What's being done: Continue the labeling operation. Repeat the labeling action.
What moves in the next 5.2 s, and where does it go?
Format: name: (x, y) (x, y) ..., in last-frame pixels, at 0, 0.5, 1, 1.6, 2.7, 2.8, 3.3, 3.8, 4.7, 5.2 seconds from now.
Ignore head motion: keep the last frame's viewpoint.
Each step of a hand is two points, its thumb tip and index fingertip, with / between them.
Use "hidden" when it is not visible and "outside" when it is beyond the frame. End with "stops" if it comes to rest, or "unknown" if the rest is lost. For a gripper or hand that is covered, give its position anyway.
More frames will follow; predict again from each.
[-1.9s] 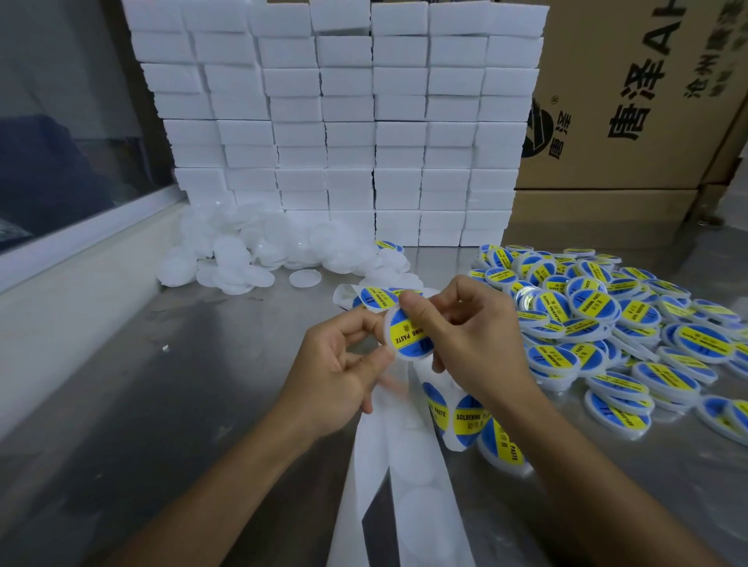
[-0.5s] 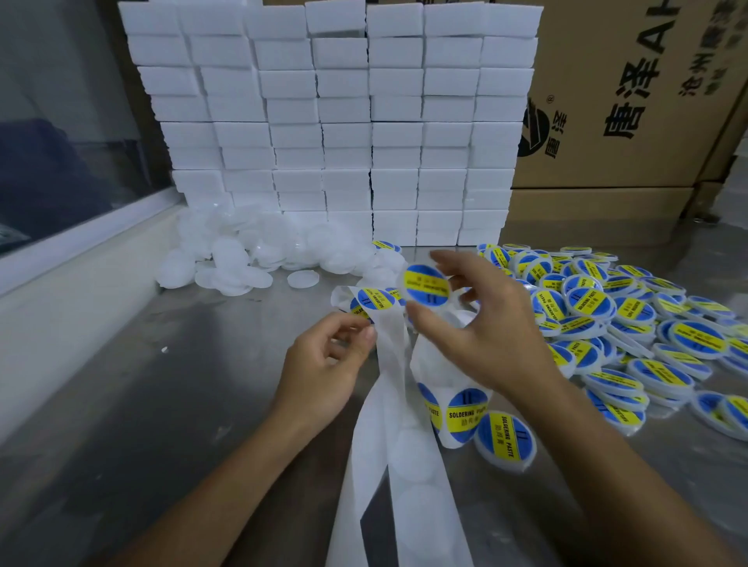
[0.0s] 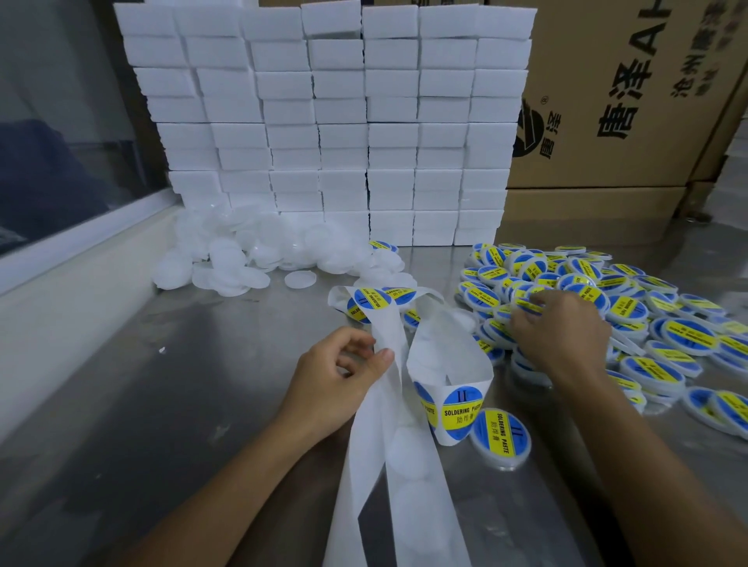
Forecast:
white backing strip of labels: (389, 357) (379, 348) (377, 348) (378, 352) stops
round white plastic lid: (300, 279) (300, 279) (300, 279) (300, 279) (300, 279) (300, 279) (313, 280) (306, 286) (378, 301) (383, 303)
round blue-yellow sticker: (372, 298) (372, 298) (375, 306) (377, 311) (413, 272) (411, 277) (415, 272) (407, 269) (404, 273) (387, 302)
left hand: (388, 350)/(376, 343) (387, 342)/(393, 330) (388, 353)/(392, 335) (376, 336)/(376, 345) (305, 290)/(306, 310) (300, 289)/(303, 297) (306, 290)/(304, 296) (287, 292)/(289, 297) (362, 314)/(356, 301) (367, 312)/(360, 299)
right hand: (520, 311)/(530, 310) (387, 341)/(379, 322) (388, 327)/(380, 323) (386, 328)/(385, 332) (427, 288)/(427, 278) (426, 288)/(426, 281) (430, 287)/(432, 280) (420, 286)/(423, 281) (417, 287)/(421, 283) (403, 302)/(405, 305)

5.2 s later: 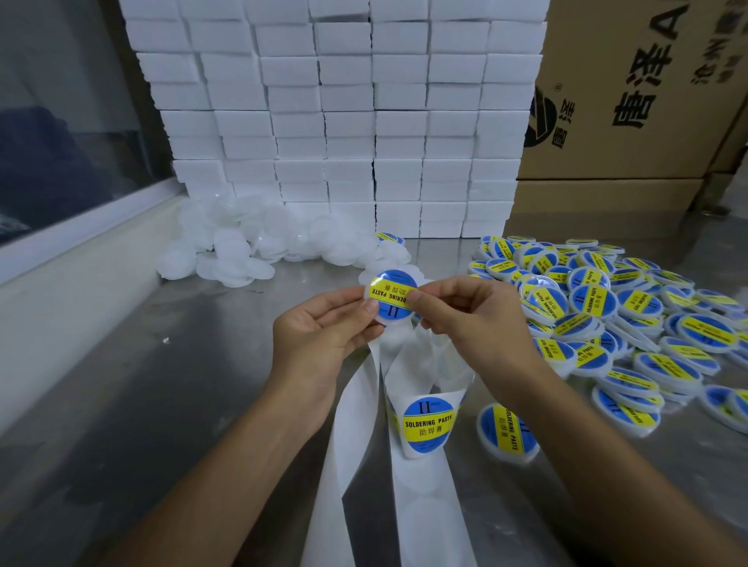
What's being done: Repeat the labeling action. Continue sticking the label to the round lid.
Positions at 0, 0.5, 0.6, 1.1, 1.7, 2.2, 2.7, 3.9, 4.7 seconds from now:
white backing strip of labels: (376, 362) (376, 362) (376, 362) (376, 362) (376, 362) (376, 362) (376, 362) (393, 341) (389, 327)
round white plastic lid: (390, 295) (390, 296) (390, 296) (394, 293) (406, 293) (414, 309) (396, 300) (530, 293) (545, 294)
round blue-yellow sticker: (394, 293) (393, 295) (393, 296) (396, 292) (407, 292) (414, 309) (396, 299) (530, 293) (545, 294)
left hand: (374, 304)/(366, 291) (374, 304)/(366, 291) (376, 305)/(366, 291) (394, 318)/(381, 286) (392, 310)/(401, 280) (391, 312)/(405, 285) (369, 296)/(390, 281) (408, 342)/(369, 353) (385, 343)/(379, 273)
right hand: (410, 294)/(412, 297) (408, 296)/(410, 299) (410, 297)/(412, 300) (408, 288)/(428, 269) (406, 285)/(417, 278) (407, 279)/(439, 305) (407, 299)/(408, 272) (507, 293)/(524, 293) (393, 302)/(397, 284)

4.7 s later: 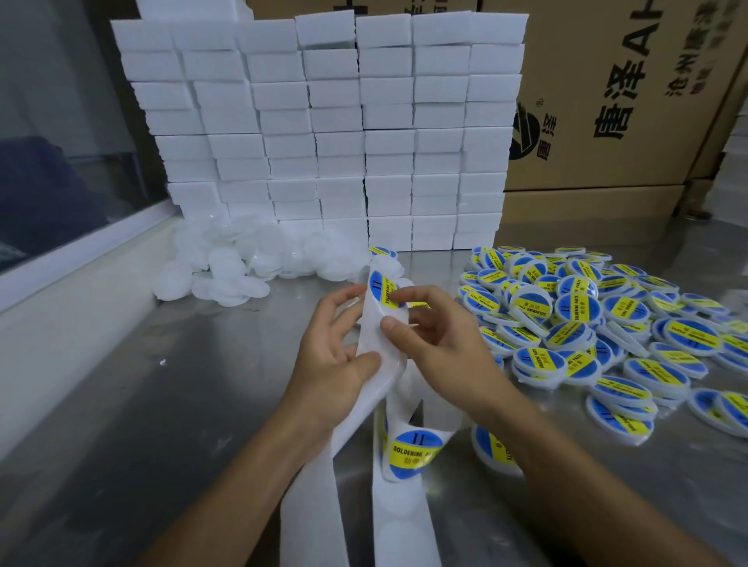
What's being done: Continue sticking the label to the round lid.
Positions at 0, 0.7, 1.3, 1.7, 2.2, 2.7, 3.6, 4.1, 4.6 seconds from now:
white backing strip of labels: (380, 345) (377, 357) (376, 356) (363, 355) (370, 389) stops
round white plastic lid: (254, 288) (254, 288) (254, 288) (254, 288) (254, 288) (260, 281) (367, 326) (352, 320) (359, 320)
round blue-yellow sticker: (383, 290) (377, 299) (402, 317) (436, 281) (421, 277) (452, 262) (409, 254) (406, 275) (376, 312)
left hand: (379, 358)/(371, 291) (365, 320)/(367, 312) (372, 325)/(380, 322) (349, 323)/(351, 329) (271, 316)/(266, 299) (257, 304)/(252, 288) (354, 334)/(350, 323) (342, 325)/(335, 308) (350, 326)/(341, 312)
right hand: (385, 318)/(389, 300) (387, 325)/(386, 305) (400, 316)/(404, 321) (458, 290)/(450, 291) (439, 288)/(443, 269) (463, 267)/(467, 267) (395, 312)/(414, 272) (422, 291)/(420, 289) (398, 309)/(398, 307)

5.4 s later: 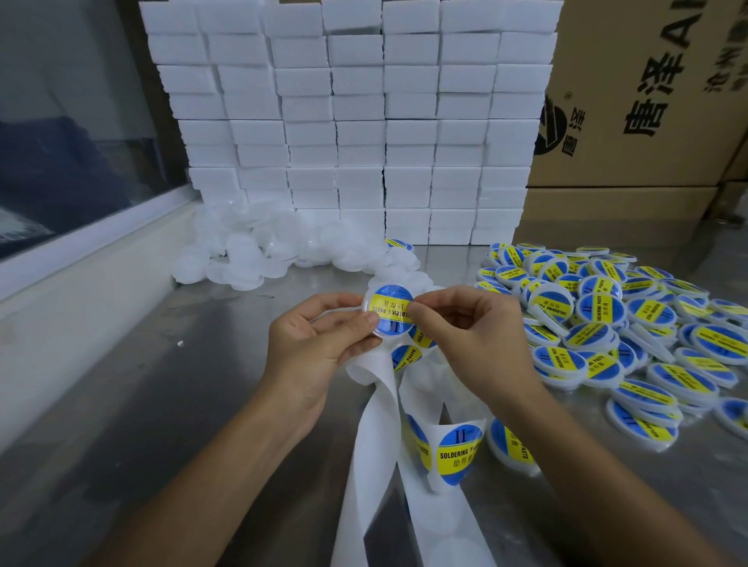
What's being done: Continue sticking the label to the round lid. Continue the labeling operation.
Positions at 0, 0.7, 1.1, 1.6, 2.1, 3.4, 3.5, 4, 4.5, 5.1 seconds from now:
white backing strip of labels: (383, 383) (383, 383) (383, 383) (383, 383) (383, 383) (374, 381) (374, 383) (373, 388) (360, 369) (393, 359)
round white plastic lid: (389, 309) (396, 300) (403, 306) (411, 322) (405, 333) (495, 264) (548, 272) (552, 295) hidden hidden
round blue-yellow sticker: (392, 310) (398, 299) (405, 305) (411, 322) (403, 335) (494, 264) (547, 270) (552, 295) hidden hidden
left hand: (375, 318)/(364, 302) (382, 320)/(390, 283) (385, 330)/(390, 290) (389, 333)/(402, 297) (373, 328)/(390, 300) (400, 341)/(364, 316) (401, 353)/(364, 321) (382, 361)/(384, 362) (355, 303)/(366, 313) (397, 348)/(402, 331)
right hand: (411, 306)/(412, 303) (395, 307)/(411, 279) (395, 310)/(413, 291) (420, 288)/(430, 306) (396, 316)/(423, 320) (502, 266)/(508, 247) (534, 270)/(565, 256) (535, 290)/(557, 277) (387, 345)/(410, 322) (431, 300)/(446, 245)

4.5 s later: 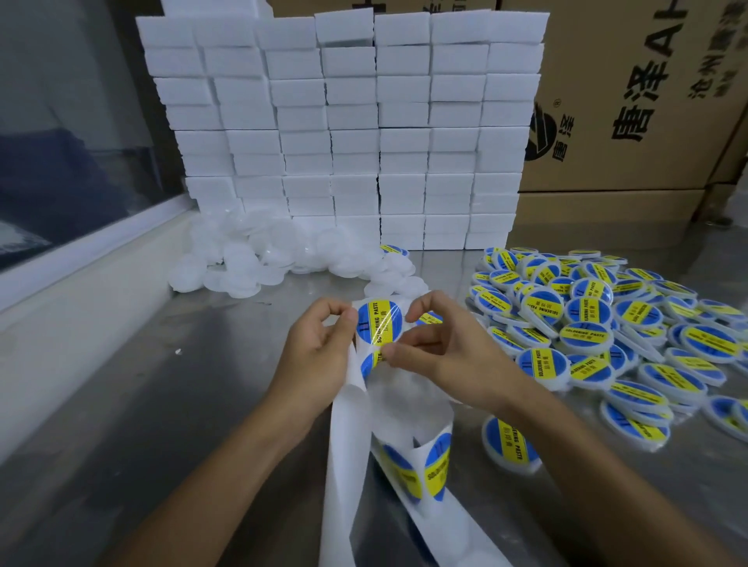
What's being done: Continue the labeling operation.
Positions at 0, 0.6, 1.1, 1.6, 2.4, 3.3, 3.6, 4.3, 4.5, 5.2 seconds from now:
white backing strip of labels: (356, 374) (389, 364) (374, 369) (376, 374) (375, 368) (382, 407) stops
round blue-yellow sticker: hidden (427, 283) (427, 283) (386, 306) (399, 314) (423, 278) (433, 276) (428, 284) (429, 285) (424, 290)
left hand: (351, 309)/(362, 319) (393, 353)/(397, 336) (375, 325)/(387, 320) (375, 338)/(377, 347) (363, 342)/(386, 336) (259, 311)/(245, 289) (255, 295)/(232, 274) (256, 296)/(244, 295) (271, 300)/(260, 278) (279, 304)/(274, 280)
right hand: (383, 350)/(405, 327) (425, 305)/(439, 251) (395, 332)/(401, 276) (389, 329)/(393, 329) (413, 316)/(415, 317) (437, 291)/(454, 260) (443, 286)/(455, 275) (440, 291)/(442, 295) (439, 292)/(442, 294) (436, 297)/(441, 299)

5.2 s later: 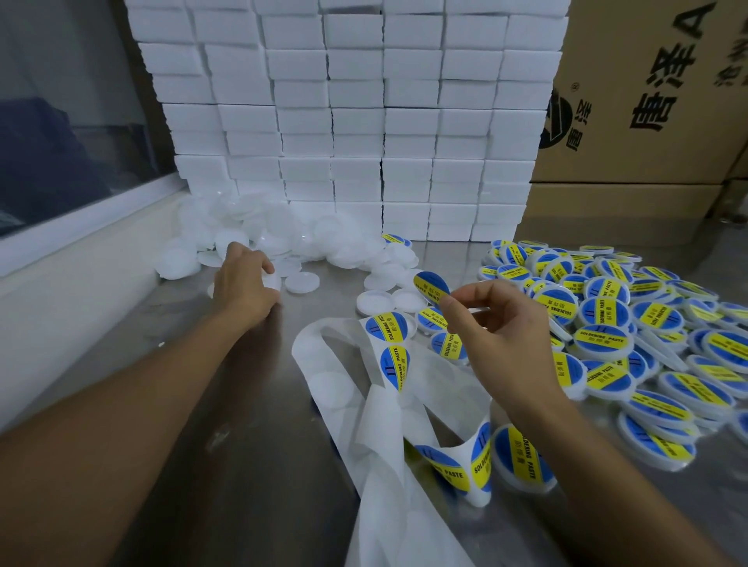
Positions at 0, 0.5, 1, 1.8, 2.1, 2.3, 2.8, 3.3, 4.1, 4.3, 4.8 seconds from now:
round white plastic lid: (269, 282) (303, 281) (336, 299) (375, 314) (377, 315) (377, 316) (382, 319) (385, 304) (413, 326) (412, 331) (403, 339)
round blue-yellow sticker: (431, 286) (434, 273) (424, 285) (381, 314) (381, 315) (380, 316) (386, 321) (387, 303) (416, 325) (413, 331) (404, 339)
left hand: (273, 295)/(268, 269) (284, 291)/(305, 269) (322, 305)/(315, 290) (356, 321)/(357, 304) (355, 323)/(359, 303) (358, 325)/(359, 305) (366, 333)/(362, 307) (374, 319)/(391, 288) (390, 335)/(411, 306) (387, 336)/(412, 308) (372, 319)/(399, 310)
right hand: (445, 295)/(450, 297) (444, 290)/(450, 292) (442, 289)/(441, 292) (405, 315)/(407, 310) (404, 317)/(407, 312) (404, 318)/(407, 315) (406, 319)/(406, 318) (376, 331)/(395, 289) (399, 311)/(434, 331) (424, 289)/(434, 329) (409, 303)/(430, 328)

